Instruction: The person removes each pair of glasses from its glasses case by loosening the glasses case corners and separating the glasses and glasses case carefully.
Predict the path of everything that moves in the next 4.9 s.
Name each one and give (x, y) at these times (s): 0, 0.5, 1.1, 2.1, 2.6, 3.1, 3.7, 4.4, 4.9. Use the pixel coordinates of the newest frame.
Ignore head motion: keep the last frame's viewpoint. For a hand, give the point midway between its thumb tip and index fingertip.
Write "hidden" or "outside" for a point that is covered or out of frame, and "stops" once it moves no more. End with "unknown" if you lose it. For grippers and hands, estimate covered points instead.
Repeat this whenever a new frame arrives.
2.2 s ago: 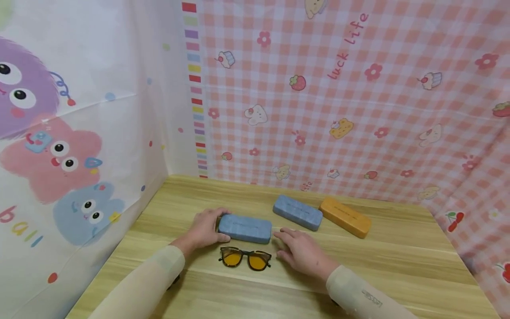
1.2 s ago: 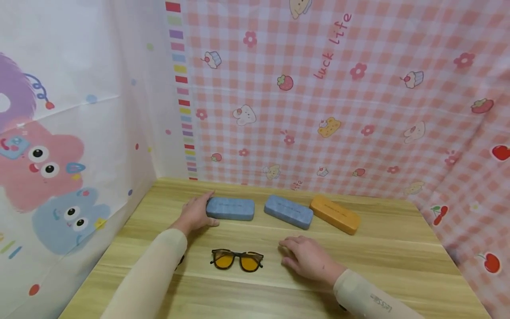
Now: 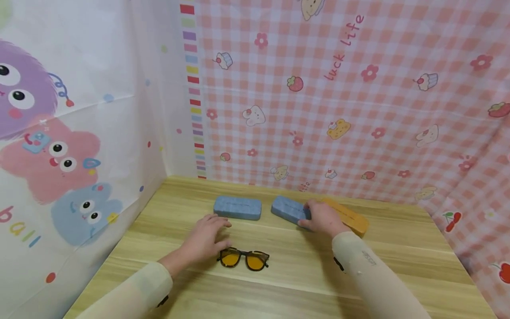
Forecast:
blue glasses case: (295, 213) (295, 213) (292, 225) (286, 232) stops
left hand: (231, 230) (233, 230) (245, 222) (260, 225) (253, 225) (268, 226) stops
right hand: (298, 213) (297, 212) (297, 224) (292, 231) stops

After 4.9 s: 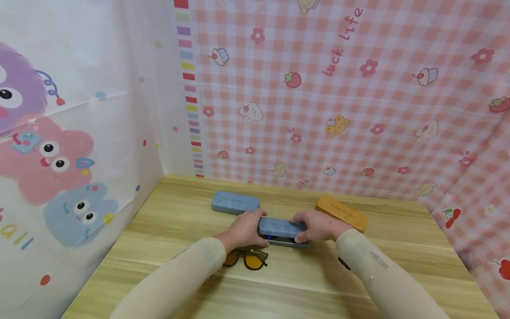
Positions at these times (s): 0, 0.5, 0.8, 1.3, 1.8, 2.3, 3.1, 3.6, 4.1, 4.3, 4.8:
left hand: (267, 225) (268, 225) (268, 225) (268, 225) (267, 225) (265, 224) (264, 223) (262, 222) (251, 222) (246, 221) (261, 213)
right hand: (288, 228) (289, 224) (289, 224) (289, 223) (289, 218) (290, 216) (291, 215) (294, 213) (307, 220) (300, 226) (284, 229)

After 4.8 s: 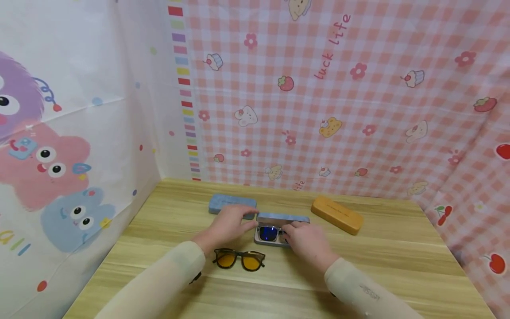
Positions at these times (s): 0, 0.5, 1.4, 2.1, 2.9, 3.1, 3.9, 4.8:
blue-lens sunglasses with clear frame: (280, 234) (280, 232) (280, 235) (288, 241) (298, 262) stops
right hand: (281, 230) (280, 228) (280, 227) (289, 234) (298, 252) (298, 254) (299, 216) (285, 215)

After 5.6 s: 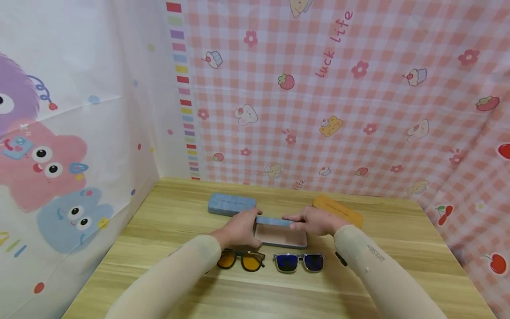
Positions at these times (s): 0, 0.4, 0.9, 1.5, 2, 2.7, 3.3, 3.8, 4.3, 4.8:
blue glasses case: (280, 231) (281, 232) (280, 232) (279, 233) (280, 234) (288, 210) stops
left hand: (262, 225) (262, 226) (262, 225) (262, 226) (255, 227) (223, 226) (218, 231) (217, 234) (224, 235) (227, 235)
right hand: (283, 219) (282, 222) (282, 229) (281, 231) (282, 233) (289, 208) (285, 208) (299, 209) (339, 212) (338, 217)

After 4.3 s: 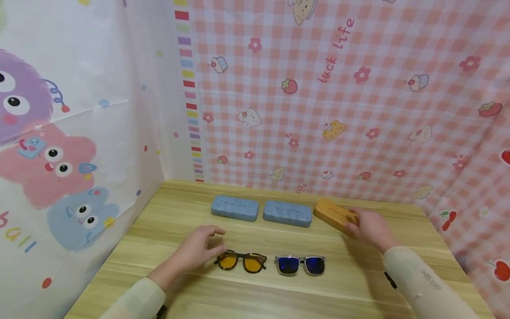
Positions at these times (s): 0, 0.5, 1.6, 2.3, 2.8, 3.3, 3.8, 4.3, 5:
orange glasses case: (338, 218) (338, 218) (328, 213) (284, 232) (289, 233) (289, 231) (291, 230) stops
left hand: (226, 237) (229, 236) (235, 229) (267, 227) (273, 228) (273, 226) (272, 225) (265, 222) (259, 232)
right hand: (341, 216) (341, 221) (330, 220) (289, 235) (293, 234) (293, 230) (295, 218) (296, 212) (290, 233)

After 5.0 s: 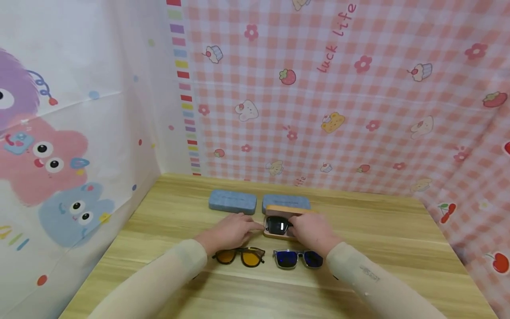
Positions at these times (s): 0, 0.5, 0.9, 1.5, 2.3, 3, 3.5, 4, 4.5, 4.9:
orange glasses case: (288, 222) (290, 222) (290, 222) (290, 221) (291, 225) (291, 225) (289, 224) (285, 224) (280, 221) (277, 230)
black sunglasses: (288, 226) (289, 226) (288, 226) (296, 229) (362, 264) (354, 268) stops
left hand: (258, 227) (258, 229) (257, 229) (258, 231) (258, 232) (258, 232) (261, 230) (263, 221) (264, 212) (265, 217)
right hand: (288, 227) (290, 224) (291, 224) (297, 226) (357, 259) (334, 226) (291, 210) (288, 211) (289, 209) (283, 213)

